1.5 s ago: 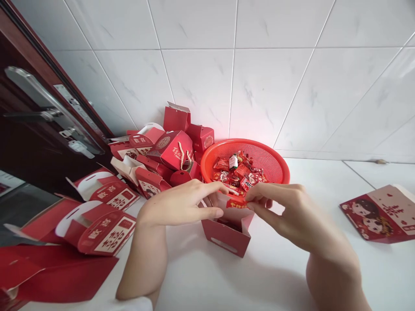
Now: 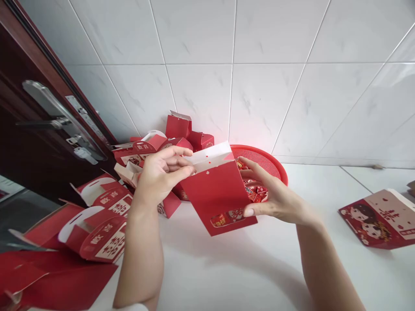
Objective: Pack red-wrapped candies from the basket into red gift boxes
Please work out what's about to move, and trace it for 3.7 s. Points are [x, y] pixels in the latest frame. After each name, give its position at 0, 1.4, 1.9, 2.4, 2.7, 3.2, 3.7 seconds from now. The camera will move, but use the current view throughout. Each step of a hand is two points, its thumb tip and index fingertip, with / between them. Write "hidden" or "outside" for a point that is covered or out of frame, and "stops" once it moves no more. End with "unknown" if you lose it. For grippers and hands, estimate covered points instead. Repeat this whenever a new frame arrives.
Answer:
red gift box with oval window: [219, 192] [238, 195] [239, 206] [238, 203] [235, 202] [237, 207] [248, 223]
red candy packet with white label: [236, 215] [245, 217] [245, 227] [245, 222] [240, 222] [242, 227] [248, 242]
small red and gold candy: [219, 220] [227, 219] [226, 228] [226, 224] [221, 222] [223, 227] [228, 240]
left hand: [197, 165]/[192, 156] [224, 165]/[221, 161] [223, 170]/[221, 163] [222, 166]/[222, 163] [223, 167]/[221, 160] [230, 170]/[227, 179] [238, 182]/[235, 191]
right hand: [239, 211]/[236, 158] [251, 166]/[249, 162] [251, 174]/[248, 165] [250, 167]/[244, 162] [249, 167]/[244, 172] [254, 170]/[247, 175] [258, 186]/[254, 193]

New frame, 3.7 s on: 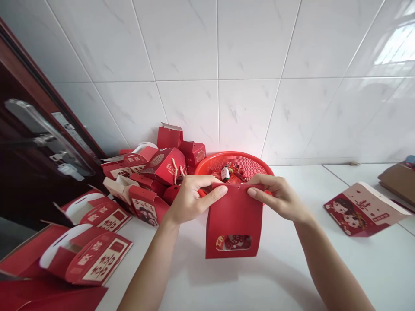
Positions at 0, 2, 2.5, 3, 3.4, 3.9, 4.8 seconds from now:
red gift box with oval window: [233, 221] [368, 208] stops
red gift box with oval window: [62, 298] [62, 298] [62, 298] [195, 266] [236, 243] [237, 248] [223, 229]

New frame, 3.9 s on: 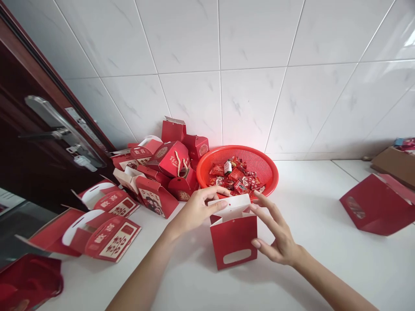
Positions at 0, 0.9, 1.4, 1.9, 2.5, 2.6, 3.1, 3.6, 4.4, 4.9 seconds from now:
red gift box with oval window: [233, 235] [221, 218] [221, 226] stops
bunch of red candies with black and white labels: hidden hidden hidden hidden [243, 172] [245, 170] [253, 163] stops
left hand: [228, 201]/[231, 198] [217, 214]/[228, 203] [219, 214]/[221, 206] [218, 203]/[227, 201] [232, 194]/[235, 173] [233, 195]/[234, 168] [233, 196]/[236, 187] [222, 182]/[229, 179] [237, 196]/[240, 193] [233, 182]/[239, 178]
right hand: [254, 236]/[250, 207] [236, 238]/[233, 224] [245, 206]/[239, 195] [243, 199]/[233, 172] [244, 179]/[240, 174] [247, 174]/[244, 171] [253, 169]/[251, 165] [253, 169]/[251, 165] [251, 172]/[249, 169] [247, 167]/[246, 165]

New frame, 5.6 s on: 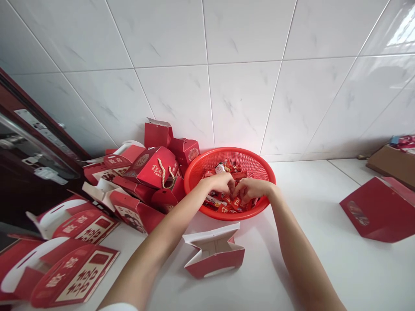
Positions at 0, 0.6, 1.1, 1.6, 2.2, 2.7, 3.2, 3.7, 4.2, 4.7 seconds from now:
left hand: [226, 196]/[232, 195] [226, 200]/[229, 197] [228, 189]/[226, 190] [237, 194]/[233, 192] [236, 173]/[236, 164] [232, 155]/[229, 163] [237, 159]/[230, 167] [230, 153]/[230, 165] [215, 195]/[217, 192] [219, 178]/[221, 179]
right hand: [245, 203]/[233, 201] [245, 197]/[236, 193] [241, 171]/[240, 168] [242, 166]/[239, 161] [237, 167]/[242, 171] [240, 164]/[244, 167] [234, 165]/[235, 168] [235, 167]/[235, 165] [239, 164]/[237, 160] [237, 162]/[237, 160]

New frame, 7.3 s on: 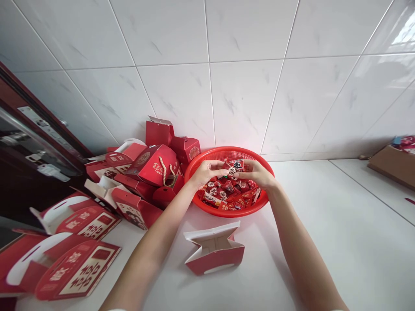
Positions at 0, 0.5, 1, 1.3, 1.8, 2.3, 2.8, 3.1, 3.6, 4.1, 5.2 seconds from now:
bunch of red candies with black and white labels: [235, 168] [228, 168] [229, 171] [233, 168] [235, 164] [236, 163] [237, 162] [237, 163] [236, 163] [241, 160] [240, 161]
slim red, white and gold candy: [213, 199] [213, 199] [213, 199] [213, 199] [220, 186] [218, 173] [218, 175] hidden hidden hidden hidden
long pink and red candy stick: hidden hidden hidden hidden hidden hidden hidden hidden [216, 199] [210, 183] hidden
left hand: [231, 173]/[229, 168] [229, 166]/[221, 170] [231, 168]/[227, 168] [223, 159]/[226, 163] [217, 195]/[219, 191] [217, 181]/[220, 178] [218, 182]/[217, 182] [217, 184]/[223, 178] [214, 209]/[217, 210] [210, 173]/[217, 173] [212, 183]/[218, 183]
right hand: [232, 175]/[231, 169] [237, 165]/[232, 161] [228, 176]/[228, 169] [231, 172]/[230, 166] [234, 168]/[233, 161] [235, 165]/[234, 159] [235, 166]/[235, 160] [235, 166]/[236, 160] [235, 166]/[234, 159] [239, 158]/[239, 159] [239, 159]/[239, 159]

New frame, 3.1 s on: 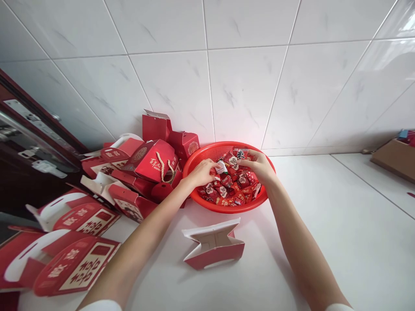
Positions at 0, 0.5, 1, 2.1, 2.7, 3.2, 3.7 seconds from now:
bunch of red candies with black and white labels: [237, 158] [236, 159] [241, 156] [240, 156] [238, 158] [250, 149] [250, 149]
long pink and red candy stick: hidden [215, 196] [209, 179] hidden [209, 181] stops
left hand: [216, 180]/[222, 173] [214, 205]/[216, 205] [209, 169]/[217, 168] [211, 179]/[217, 179] [232, 164]/[230, 156] [224, 156]/[228, 153] [225, 170]/[221, 172]
right hand: [235, 161]/[235, 156] [235, 161]/[234, 155] [239, 153]/[239, 154] [239, 154]/[239, 155] [236, 156]/[237, 156] [245, 147]/[246, 148] [247, 147]/[247, 148]

